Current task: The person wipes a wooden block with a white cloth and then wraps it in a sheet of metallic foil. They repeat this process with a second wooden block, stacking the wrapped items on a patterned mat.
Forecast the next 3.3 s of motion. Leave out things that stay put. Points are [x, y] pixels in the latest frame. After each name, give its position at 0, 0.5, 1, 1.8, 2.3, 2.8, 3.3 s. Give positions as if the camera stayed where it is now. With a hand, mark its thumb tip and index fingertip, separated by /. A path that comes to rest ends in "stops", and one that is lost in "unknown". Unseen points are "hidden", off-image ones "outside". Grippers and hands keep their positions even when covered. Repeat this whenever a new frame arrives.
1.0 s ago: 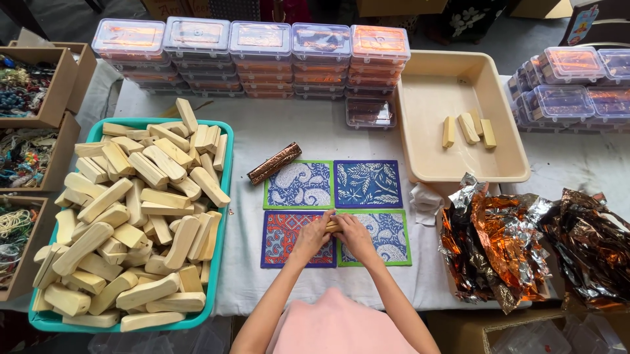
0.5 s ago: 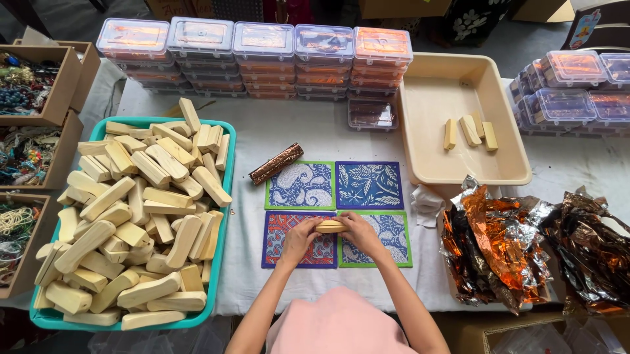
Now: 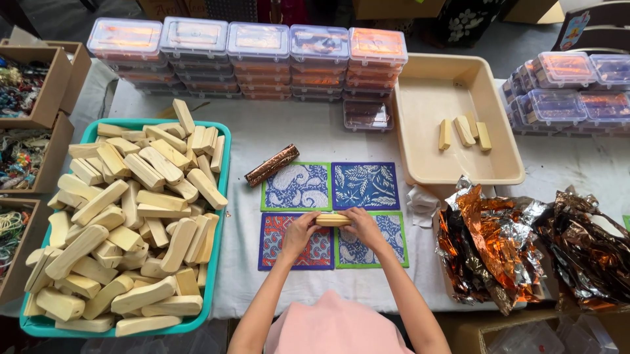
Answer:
left hand: [320, 228]/[319, 211] [314, 273]/[311, 245] [312, 269]/[311, 253] [322, 226]/[325, 213] stops
right hand: [342, 231]/[338, 212] [389, 233]/[398, 221] [372, 229]/[383, 213] [338, 228]/[335, 211] stops

